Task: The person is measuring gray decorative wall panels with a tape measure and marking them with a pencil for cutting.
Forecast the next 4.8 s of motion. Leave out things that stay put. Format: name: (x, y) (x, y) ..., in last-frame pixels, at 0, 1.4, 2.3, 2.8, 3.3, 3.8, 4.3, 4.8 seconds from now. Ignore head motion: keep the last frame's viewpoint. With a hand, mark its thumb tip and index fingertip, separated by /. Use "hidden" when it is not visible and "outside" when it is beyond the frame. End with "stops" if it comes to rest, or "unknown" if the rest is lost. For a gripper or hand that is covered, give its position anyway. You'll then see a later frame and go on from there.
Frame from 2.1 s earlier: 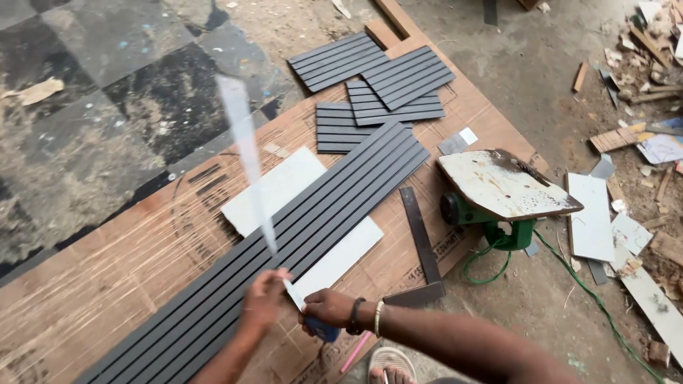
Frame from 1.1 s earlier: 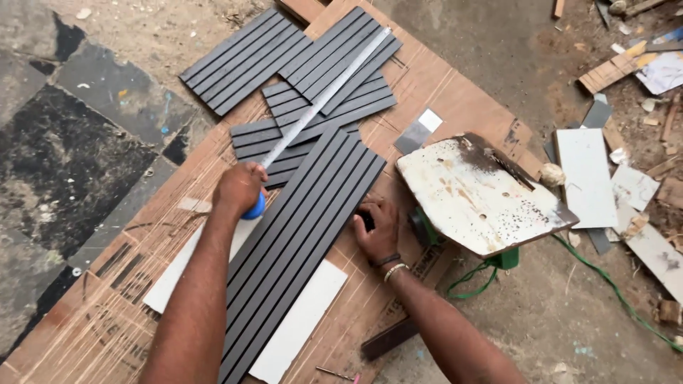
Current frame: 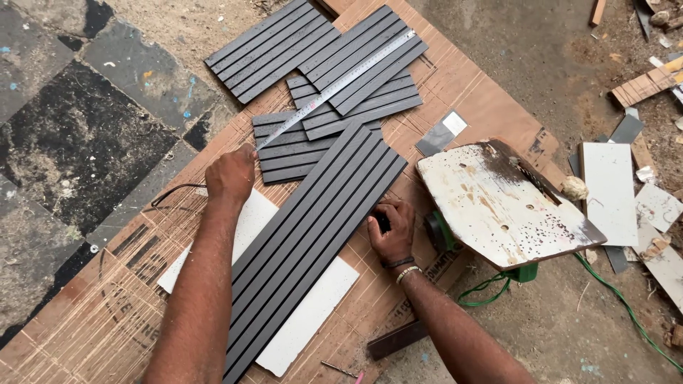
blue tape measure: (239, 176) hidden outside outside outside outside outside outside
right hand: (371, 217)/(377, 211) (373, 207)/(378, 201) (258, 134)/(290, 132) outside/(103, 336) outside outside outside/(160, 383) (172, 358)/(178, 347)

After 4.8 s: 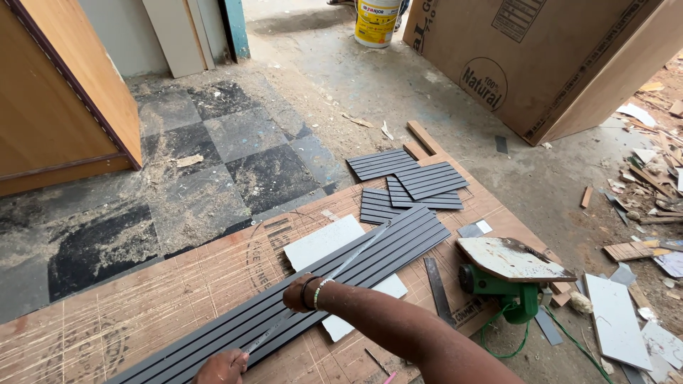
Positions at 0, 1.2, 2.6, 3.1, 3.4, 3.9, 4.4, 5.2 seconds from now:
blue tape measure: (233, 375) (214, 382) (217, 375) stops
left hand: (247, 352)/(242, 368) (236, 355)/(222, 367) stops
right hand: (298, 311)/(300, 308) (298, 324)/(301, 323) (289, 328)/(295, 318) stops

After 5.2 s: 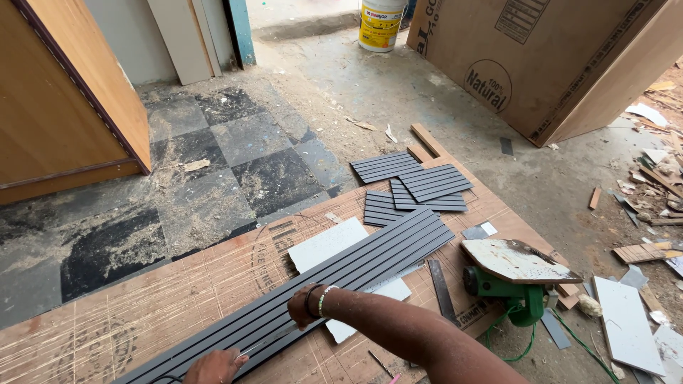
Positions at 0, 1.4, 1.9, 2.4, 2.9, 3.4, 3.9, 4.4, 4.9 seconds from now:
blue tape measure: (224, 374) outside (222, 382) (220, 382) (221, 380) (221, 380) (220, 378) stops

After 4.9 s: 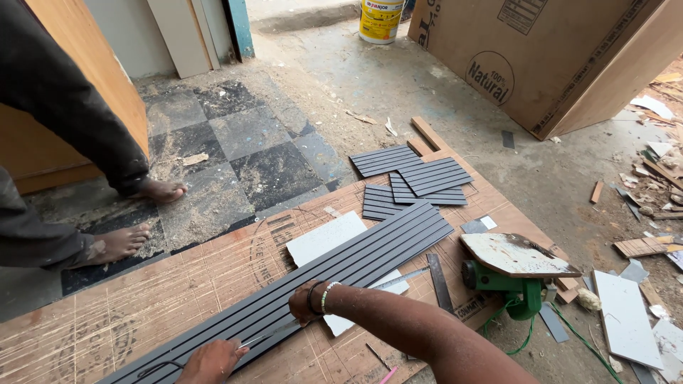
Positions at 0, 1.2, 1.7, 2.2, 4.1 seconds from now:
blue tape measure: (221, 369) (201, 383) outside (199, 378) (184, 382)
left hand: (248, 348)/(231, 358) (227, 343)/(218, 355) (231, 345)/(224, 354) (225, 337)/(215, 348) (194, 343)/(196, 350)
right hand: (302, 329)/(306, 321) (407, 86)/(385, 77) unknown

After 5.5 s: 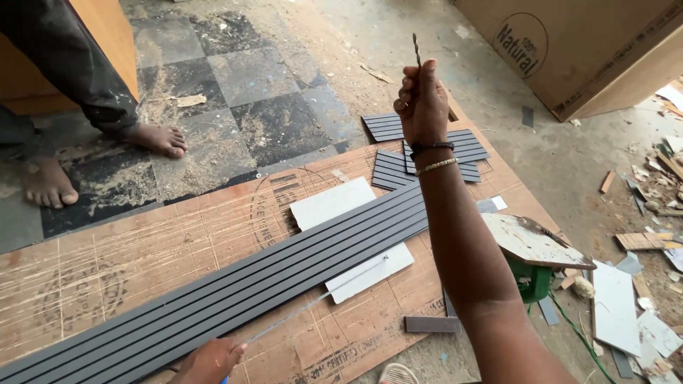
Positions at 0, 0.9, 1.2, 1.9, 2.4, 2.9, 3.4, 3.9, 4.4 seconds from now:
blue tape measure: (222, 375) (205, 327) (203, 327) (196, 329) stops
thin metal drill bit: (418, 59) (376, 91) (378, 88) (381, 92) (381, 90) (382, 86) (382, 88) (373, 94) (367, 97)
left hand: (243, 344)/(234, 358) (214, 280)/(220, 300) (210, 282)/(215, 302) (205, 279)/(210, 301) (206, 279)/(209, 301) (204, 280)/(207, 301) (204, 285)/(209, 301) (206, 283)/(209, 301) (210, 287)/(211, 300)
right hand: (433, 63)/(410, 74) (374, 101)/(369, 99) (375, 103)/(367, 100) (372, 102)/(373, 102) (374, 102)/(374, 90) (377, 98)/(377, 87) (374, 100)/(376, 91) (372, 103)/(367, 92) (363, 108)/(362, 100)

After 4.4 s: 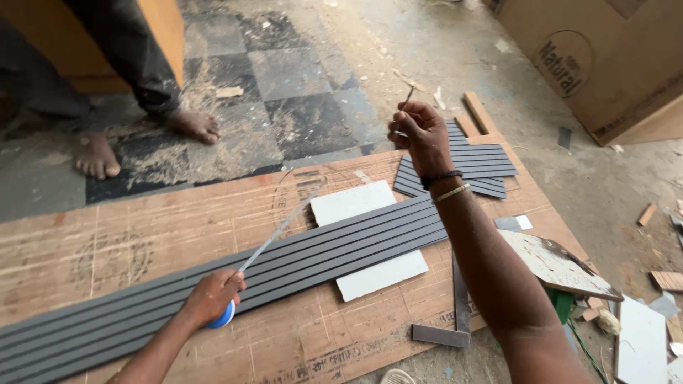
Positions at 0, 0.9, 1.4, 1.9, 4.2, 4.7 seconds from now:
blue tape measure: (221, 313) (227, 327) (225, 329) (225, 329) (254, 290) (259, 279)
thin metal drill bit: (406, 102) (517, 50) (503, 58) (500, 50) hidden hidden
left hand: (239, 273)/(239, 287) (244, 292)/(242, 305) (244, 292)/(241, 306) (243, 292)/(241, 306) (281, 280)/(272, 263) (285, 260)/(284, 255)
right hand: (400, 113)/(400, 106) (515, 58)/(511, 46) (493, 61)/(504, 62) (498, 60)/(492, 45) unknown

